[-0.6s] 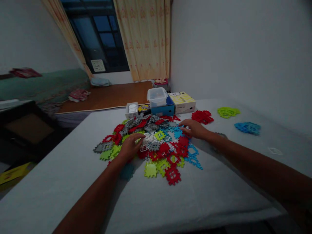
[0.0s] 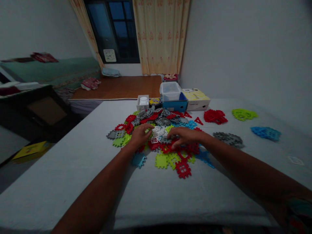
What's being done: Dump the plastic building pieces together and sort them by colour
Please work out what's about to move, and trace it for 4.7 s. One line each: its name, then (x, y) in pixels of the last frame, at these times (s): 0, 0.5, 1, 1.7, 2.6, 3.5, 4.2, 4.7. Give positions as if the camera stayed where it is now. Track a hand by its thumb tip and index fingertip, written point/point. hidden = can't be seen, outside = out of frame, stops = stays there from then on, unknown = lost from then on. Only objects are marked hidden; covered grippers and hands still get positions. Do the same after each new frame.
red square tile: hidden (183, 134) (214, 113) hidden hidden hidden hidden hidden
blue open frame tile: (203, 148) (203, 148) (203, 148) (203, 148) (203, 148) (189, 145) (241, 122) hidden
right hand: (171, 145)/(167, 140) (183, 130)/(178, 126) (218, 108)/(216, 108) (166, 126)/(165, 121) (232, 129)/(228, 129) (191, 143)/(189, 140) (241, 122)/(242, 121) (241, 124)/(238, 123)

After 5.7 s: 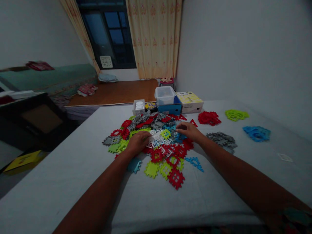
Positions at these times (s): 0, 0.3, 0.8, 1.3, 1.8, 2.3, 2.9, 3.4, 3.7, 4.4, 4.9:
heap of mixed plastic building pieces: (154, 142) (154, 142) (154, 142) (154, 142) (154, 142) (154, 142) (153, 143) (151, 143) (149, 145) (153, 146) (153, 149)
white window insert: hidden hidden hidden (169, 134) (252, 138) (282, 143) hidden hidden hidden hidden (284, 157)
left hand: (148, 138)/(152, 137) (147, 138)/(150, 136) (148, 138)/(151, 137) (148, 138)/(151, 136) (157, 145)/(161, 142) (143, 138)/(147, 138) (150, 142)/(152, 134) (135, 129)/(136, 124) (117, 130)/(115, 128) (142, 134)/(146, 130) (147, 137)/(150, 136)
right hand: (176, 131)/(176, 130) (180, 131)/(178, 130) (162, 139)/(159, 138) (168, 133)/(167, 134) (252, 135)/(250, 134) (271, 142)/(268, 140) (160, 143)/(157, 131) (152, 117)/(152, 117) (144, 117)/(146, 112) (161, 142)/(150, 132) (165, 141)/(161, 137)

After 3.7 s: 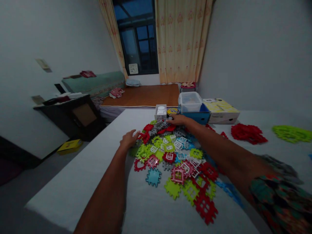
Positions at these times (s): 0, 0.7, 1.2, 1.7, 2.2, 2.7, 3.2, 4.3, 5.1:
heap of mixed plastic building pieces: (171, 153) (178, 158) (177, 160) (178, 152) stops
grey plastic piece: hidden hidden hidden (187, 141) (260, 157) hidden hidden hidden hidden
left hand: (140, 132)/(138, 130) (166, 141)/(169, 137) (170, 144)/(174, 144) (171, 144)/(173, 143) (176, 146)/(178, 145) (175, 152)/(177, 146) (169, 143)/(172, 140) (168, 142)/(172, 141) (168, 143)/(170, 139)
right hand: (167, 122)/(169, 117) (187, 154)/(174, 140) (191, 153)/(186, 148) (193, 142)/(191, 139) (265, 151)/(260, 148) (204, 147)/(199, 144) (199, 170)/(194, 161) (265, 145)/(262, 144) outside

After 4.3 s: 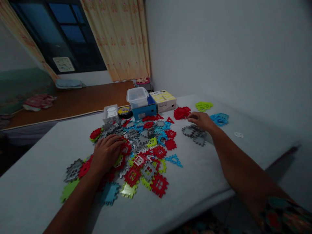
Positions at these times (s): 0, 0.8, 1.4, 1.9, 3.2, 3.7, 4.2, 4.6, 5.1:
small white plastic insert: hidden hidden (228, 124) (228, 130) stops
lime green lattice tile: (153, 142) (153, 142) (153, 142) (153, 142) (149, 144) (182, 112) (201, 105) hidden hidden
left hand: (120, 147)/(124, 143) (120, 147)/(123, 142) (119, 147)/(122, 143) (121, 147)/(125, 142) (126, 150)/(131, 146) (126, 150)/(130, 147) (125, 150)/(130, 147) (126, 150)/(131, 147) (119, 148)/(122, 147)
right hand: (189, 120)/(188, 120) (214, 121)/(217, 114) (225, 124)/(223, 121) (226, 132)/(221, 128) (154, 143)/(151, 143) (186, 109)/(186, 109) (203, 103)/(203, 102) (175, 117)/(172, 116) (151, 139)/(146, 137)

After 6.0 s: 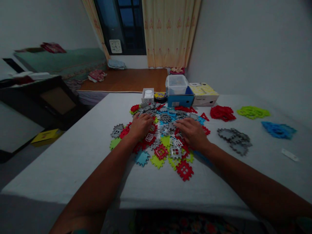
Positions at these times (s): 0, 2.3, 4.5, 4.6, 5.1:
lime green window tile: hidden (155, 118) (155, 122) (160, 123) (215, 109)
left hand: (151, 123)/(154, 123) (150, 119)/(150, 119) (151, 118)/(152, 120) (156, 121)/(156, 121) (147, 115)/(149, 115)
right hand: (179, 132)/(172, 127) (234, 110)/(232, 106) (196, 110)/(192, 109) (178, 119)/(174, 116) (219, 109)/(218, 108)

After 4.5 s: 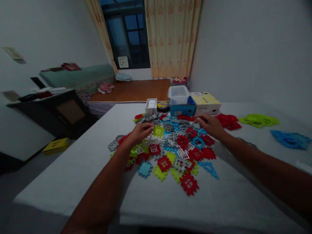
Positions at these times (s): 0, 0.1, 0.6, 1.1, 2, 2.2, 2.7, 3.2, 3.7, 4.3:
heap of mixed plastic building pieces: (165, 144) (165, 144) (165, 144) (167, 142) (167, 142) (168, 139) (170, 138) stops
lime green window tile: (158, 131) (163, 133) (218, 118) (258, 118) hidden hidden hidden hidden hidden hidden
lime green open frame tile: hidden hidden hidden hidden hidden hidden (187, 155) (191, 145) (191, 142) (195, 145)
lime green solid square tile: hidden hidden hidden hidden hidden (166, 152) (165, 153) (160, 151) (161, 149) (186, 137)
left hand: (154, 128)/(155, 129) (159, 130)/(159, 131) (151, 125)/(153, 124) (169, 140)/(174, 141) (167, 166)/(173, 157) (160, 150)/(165, 145) (170, 158)/(171, 149) (158, 148)/(160, 149) (163, 151)/(162, 146) (187, 137)/(180, 134)
right hand: (198, 119)/(194, 118) (181, 129)/(176, 125) (223, 118)/(221, 116) (258, 111)/(258, 109) (190, 155)/(181, 149) (191, 158)/(188, 155) (191, 158)/(183, 154) (194, 144)/(189, 140) (195, 142)/(190, 137) (194, 139)/(189, 135)

